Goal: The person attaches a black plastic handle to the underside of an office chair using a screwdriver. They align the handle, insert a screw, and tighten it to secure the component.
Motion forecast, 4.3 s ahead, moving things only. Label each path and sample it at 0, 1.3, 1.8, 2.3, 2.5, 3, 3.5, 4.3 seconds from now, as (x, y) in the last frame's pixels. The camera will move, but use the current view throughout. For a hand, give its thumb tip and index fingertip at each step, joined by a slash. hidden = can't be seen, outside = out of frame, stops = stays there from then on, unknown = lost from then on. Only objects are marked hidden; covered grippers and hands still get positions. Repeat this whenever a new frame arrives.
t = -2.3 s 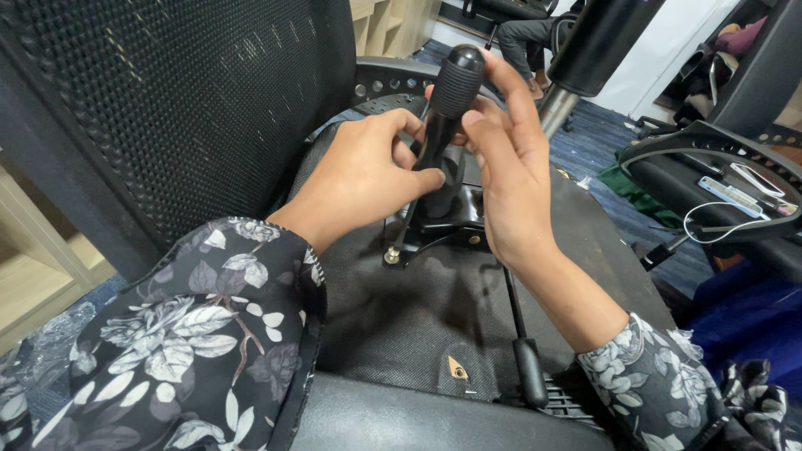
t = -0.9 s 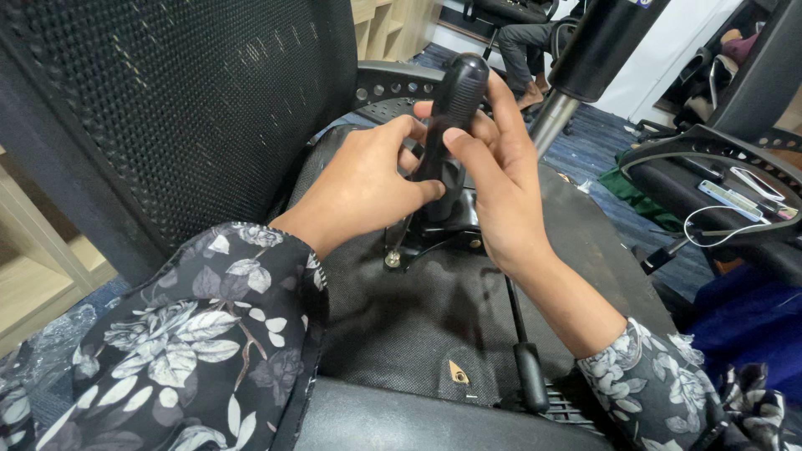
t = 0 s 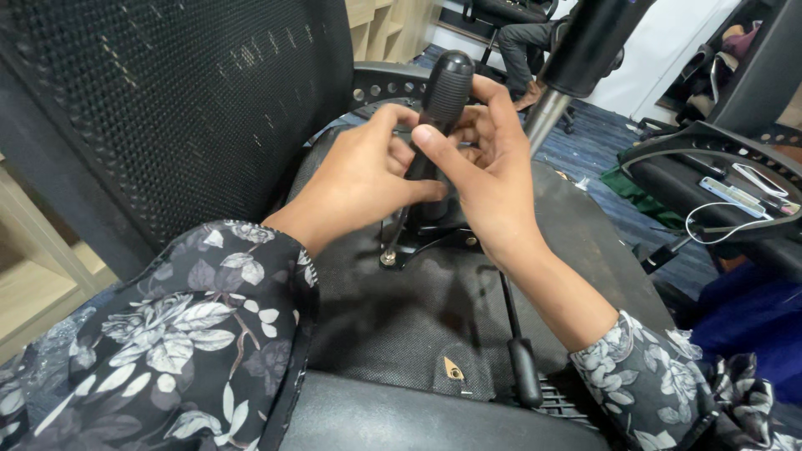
black-handled screwdriver: (435, 119) (429, 118) (432, 117) (417, 117) (441, 117) (446, 121) (458, 124) (459, 125)
left hand: (443, 196)/(418, 125) (434, 182)/(416, 129) (435, 176)/(421, 136) (435, 169)/(407, 116) (438, 179)/(425, 123) (439, 191)/(427, 134) (439, 185)/(433, 143) (443, 185)/(429, 140)
right hand: (421, 134)/(448, 78) (435, 135)/(457, 72) (434, 139)/(447, 84) (426, 144)/(443, 86) (446, 129)/(460, 71) (455, 128)/(470, 79) (446, 131)/(458, 86) (439, 128)/(464, 87)

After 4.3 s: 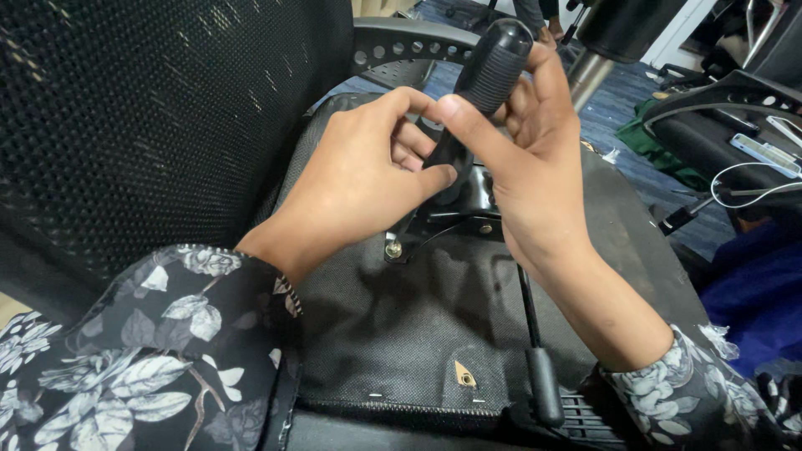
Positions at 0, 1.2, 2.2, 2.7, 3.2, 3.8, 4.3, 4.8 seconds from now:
black-handled screwdriver: (472, 100) (486, 115) (491, 131) (470, 130) (465, 138) (468, 128) (462, 121) (470, 118)
left hand: (453, 174)/(435, 119) (467, 191)/(464, 124) (449, 191)/(454, 157) (443, 199)/(441, 153) (457, 211)/(462, 135) (450, 200)/(443, 130) (449, 203)/(446, 136) (439, 180)/(449, 126)
right hand: (448, 105)/(479, 51) (500, 114)/outside (482, 149)/(526, 57) (494, 148)/(521, 56) (470, 165)/(492, 104) (472, 161)/(485, 85) (479, 157)/(478, 86) (483, 151)/(479, 85)

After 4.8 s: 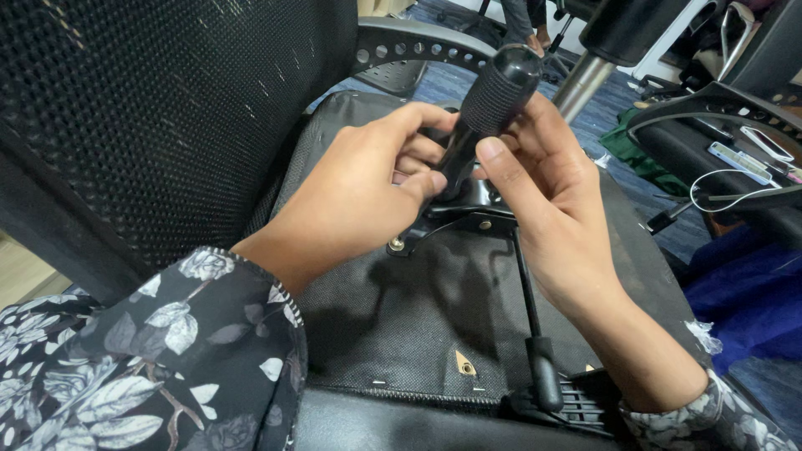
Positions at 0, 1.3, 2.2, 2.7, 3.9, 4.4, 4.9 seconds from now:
black-handled screwdriver: (477, 119) (474, 121) (477, 128) (478, 129) (472, 123) (467, 126) (460, 116)
right hand: (490, 151)/(488, 88) (485, 158)/(479, 98) (475, 162)/(490, 79) (476, 164)/(498, 76) (479, 157)/(501, 78) (476, 162)/(503, 79) (479, 160)/(509, 76)

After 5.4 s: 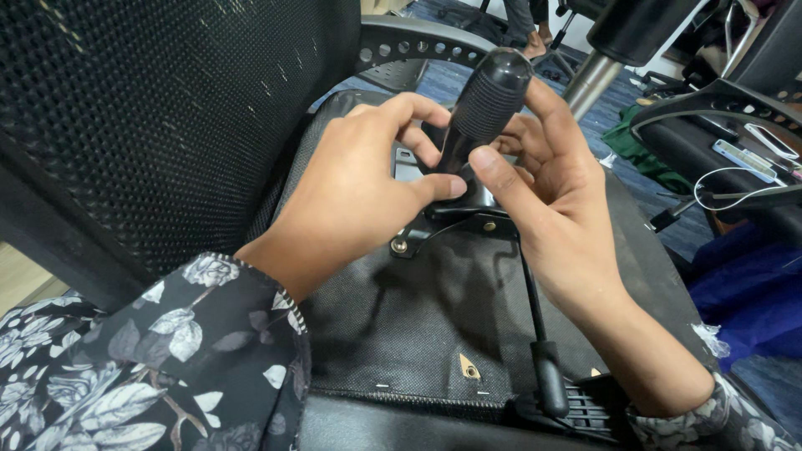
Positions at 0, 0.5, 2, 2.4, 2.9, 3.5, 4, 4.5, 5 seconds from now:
black-handled screwdriver: (474, 120) (503, 140) (480, 126) (478, 123) (480, 124) (480, 122) (483, 124) (477, 122) (476, 120)
left hand: (455, 183)/(445, 118) (465, 197)/(455, 115) (458, 200)/(458, 129) (444, 187)/(453, 121) (460, 196)/(461, 129) (453, 185)/(452, 120) (453, 187)/(451, 123) (450, 185)/(462, 135) (454, 190)/(455, 149)
right hand: (477, 157)/(505, 67) (475, 170)/(503, 76) (500, 148)/(499, 82) (495, 147)/(496, 80) (492, 151)/(496, 80) (494, 152)/(498, 82) (493, 156)/(498, 87) (490, 151)/(494, 81) (486, 157)/(490, 86)

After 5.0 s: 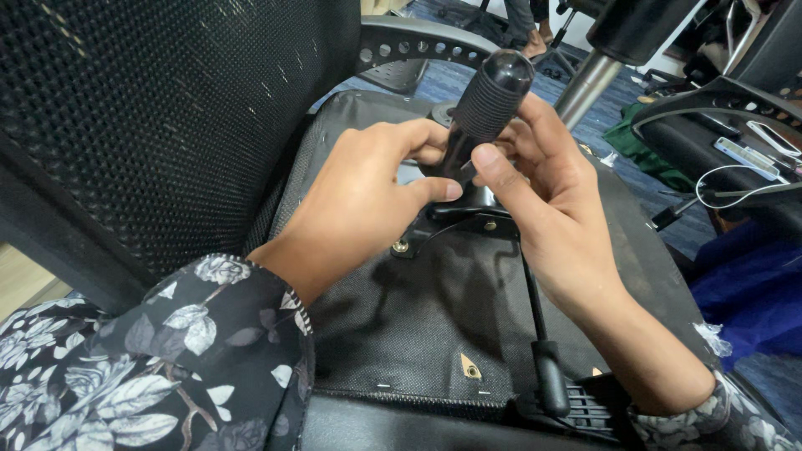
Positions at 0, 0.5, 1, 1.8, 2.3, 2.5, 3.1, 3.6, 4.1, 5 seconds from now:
black-handled screwdriver: (475, 121) (477, 123) (464, 115) (465, 112) (462, 107) (466, 111) (450, 105) (473, 115) (438, 106) (429, 106)
left hand: (453, 190)/(454, 150) (461, 184)/(464, 143) (455, 186)/(433, 167) (444, 169)/(451, 142) (440, 169)/(443, 139) (450, 181)/(434, 149) (439, 171)/(432, 154) (462, 187)/(436, 157) (441, 171)/(410, 147) (428, 166)/(418, 140)
right hand: (485, 158)/(488, 87) (480, 158)/(484, 93) (483, 158)/(492, 82) (485, 157)/(500, 82) (483, 159)/(496, 85) (479, 158)/(489, 86) (477, 160)/(482, 91) (476, 161)/(467, 107) (481, 158)/(472, 101) (485, 156)/(480, 101)

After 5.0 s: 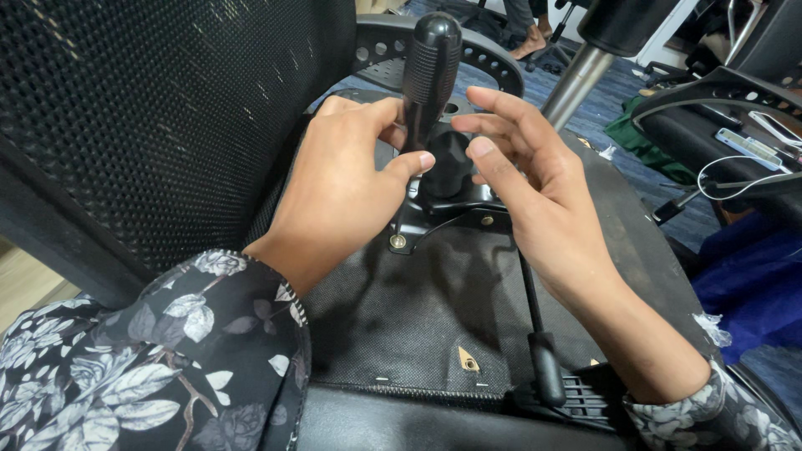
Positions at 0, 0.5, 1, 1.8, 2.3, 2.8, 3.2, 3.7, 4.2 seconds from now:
black-handled screwdriver: (424, 100) (435, 102) (437, 103) (432, 97) (442, 100) (449, 103) (457, 102) (444, 96) (444, 97)
left hand: (424, 161)/(413, 135) (430, 164)/(413, 139) (433, 168)/(417, 146) (436, 168)/(409, 137) (430, 166)/(418, 151) (421, 172)/(430, 147) (425, 168)/(432, 150) (429, 165)/(416, 144) (430, 164)/(426, 137)
right hand: (479, 149)/(474, 94) (477, 149)/(471, 95) (475, 150)/(468, 96) (428, 100)/(425, 51) (435, 114)/(446, 51) (424, 128)/(469, 89) (425, 120)/(476, 82) (431, 121)/(453, 44) (427, 122)/(446, 44)

